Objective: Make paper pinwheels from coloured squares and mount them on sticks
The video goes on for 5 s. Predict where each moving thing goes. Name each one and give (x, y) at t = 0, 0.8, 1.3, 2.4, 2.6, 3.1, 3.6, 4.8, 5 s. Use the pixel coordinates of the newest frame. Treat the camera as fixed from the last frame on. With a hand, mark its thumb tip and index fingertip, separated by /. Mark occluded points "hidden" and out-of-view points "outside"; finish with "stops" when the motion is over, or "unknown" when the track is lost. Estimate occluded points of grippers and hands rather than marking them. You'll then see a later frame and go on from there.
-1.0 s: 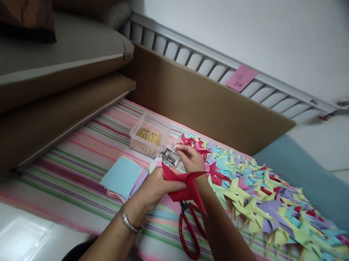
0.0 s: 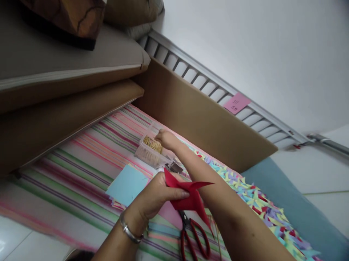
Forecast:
red paper pinwheel: (187, 194) (202, 214) (209, 208) (207, 207) (207, 207) (206, 207) (205, 206) (204, 202) (196, 199)
wooden stick: (156, 138) (205, 197) (206, 197) (204, 198) (204, 198) (203, 198) (202, 198) hidden hidden
left hand: (192, 194)/(188, 190) (204, 211)/(200, 212) (205, 202)/(205, 202) (200, 199)/(205, 200) (201, 200)/(204, 200) (199, 199)/(204, 200) (200, 200)/(203, 200) (199, 197)/(198, 198) unknown
right hand: (155, 138)/(155, 140) (205, 194)/(197, 193) (208, 199)/(206, 200) (206, 206)/(208, 204) (206, 207)/(208, 204) (204, 206)/(207, 204) (204, 206)/(205, 203) (204, 202)/(203, 202) (200, 202)/(199, 198)

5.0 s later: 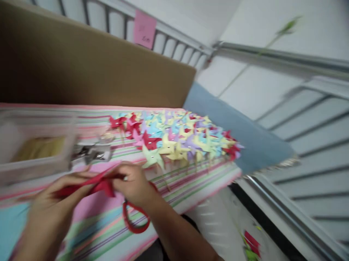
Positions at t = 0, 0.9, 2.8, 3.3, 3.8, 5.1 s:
red paper pinwheel: (99, 182) hidden (207, 157) (203, 150) (202, 151) (207, 157)
wooden stick: hidden hidden (209, 175) (205, 165) (206, 165) (210, 172)

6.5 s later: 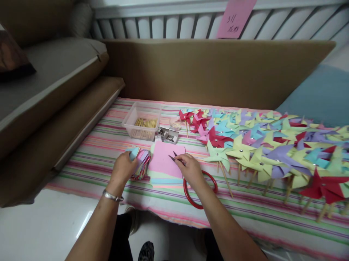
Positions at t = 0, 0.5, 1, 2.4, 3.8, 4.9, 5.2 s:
red-handled scissors: (194, 181) (194, 181) (194, 181) (194, 181) (189, 176) (204, 152) (193, 167)
light blue paper square: (134, 153) (133, 152) (131, 154) (123, 157) (155, 142) (182, 148) (158, 136)
left hand: (136, 157)/(135, 156) (137, 155)/(134, 155) (137, 158)/(136, 153) (136, 158)/(135, 155) (148, 139)/(150, 135) (180, 150)/(176, 147) (158, 139)/(156, 136)
right hand: (177, 160)/(174, 160) (177, 160)/(174, 160) (173, 161)/(169, 160) (147, 154)/(140, 152) (192, 182)/(195, 165) (190, 155)/(196, 146) (183, 167)/(182, 155)

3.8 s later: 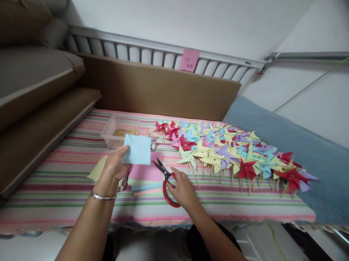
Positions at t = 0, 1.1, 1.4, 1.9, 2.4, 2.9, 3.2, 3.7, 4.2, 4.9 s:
red-handled scissors: (167, 178) (176, 155) (169, 169) (162, 178) (162, 178) (162, 177) (162, 177) (162, 177) (163, 184) (180, 159)
light blue paper square: (137, 149) (158, 155) (138, 145) (137, 144) (141, 145) (141, 145) (141, 145) (141, 145) (130, 141) (159, 162)
left hand: (130, 148)/(131, 144) (158, 155)/(155, 154) (139, 147)/(137, 145) (137, 146)/(135, 144) (142, 147)/(139, 144) (141, 147)/(139, 145) (142, 147)/(140, 145) (142, 147)/(140, 145) (132, 143)/(128, 141) (157, 156)/(157, 158)
right hand: (170, 184)/(172, 168) (167, 159)/(171, 151) (161, 170)/(160, 160) (153, 178)/(152, 180) (153, 178)/(151, 179) (153, 179)/(151, 179) (152, 179)/(151, 179) (152, 178)/(151, 180) (161, 192)/(153, 182) (171, 163)/(172, 155)

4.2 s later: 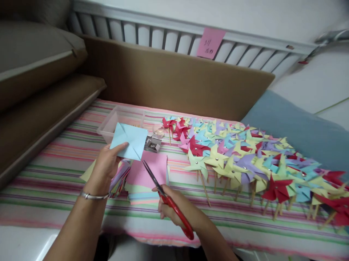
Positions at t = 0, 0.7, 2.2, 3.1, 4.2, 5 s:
red-handled scissors: (165, 197) (188, 170) (168, 195) (167, 195) (186, 176) (184, 174)
light blue paper square: (129, 141) (162, 169) (141, 156) (140, 156) (157, 184) (155, 157)
left hand: (130, 144)/(127, 140) (160, 162)/(161, 163) (142, 155)/(141, 151) (142, 155)/(141, 150) (157, 182)/(158, 181) (161, 161)/(158, 156)
right hand: (161, 206)/(153, 192) (177, 173)/(179, 162) (156, 198)/(156, 196) (155, 197)/(156, 197) (173, 180)/(174, 168) (173, 176)/(174, 167)

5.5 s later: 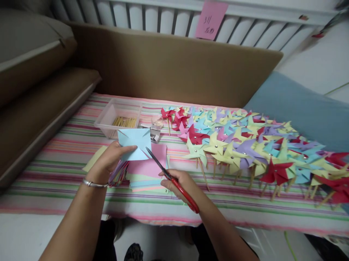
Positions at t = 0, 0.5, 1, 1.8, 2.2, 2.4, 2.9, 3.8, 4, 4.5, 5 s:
red-handled scissors: (171, 179) (171, 183) (170, 183) (169, 182) (169, 182) (168, 182) (186, 166) (189, 157) (182, 161) (171, 177) (171, 179)
light blue paper square: (135, 144) (137, 146) (139, 147) (139, 147) (139, 146) (138, 146) (143, 155) (166, 155) (153, 147) (138, 142) (140, 144)
left hand: (139, 147)/(139, 140) (141, 148)/(142, 141) (141, 149)/(143, 141) (142, 150)/(144, 142) (141, 149)/(143, 141) (141, 149)/(142, 141) (144, 157)/(146, 152) (173, 159)/(170, 153) (158, 149)/(155, 145) (142, 146)/(140, 141) (143, 147)/(142, 143)
right hand: (160, 181)/(158, 176) (158, 187)/(157, 181) (158, 186)/(156, 180) (157, 186)/(156, 181) (157, 186)/(157, 182) (157, 186)/(157, 182) (177, 170)/(174, 163) (179, 157)/(182, 149) (172, 163)/(173, 153) (160, 178)/(159, 178) (160, 182)/(160, 183)

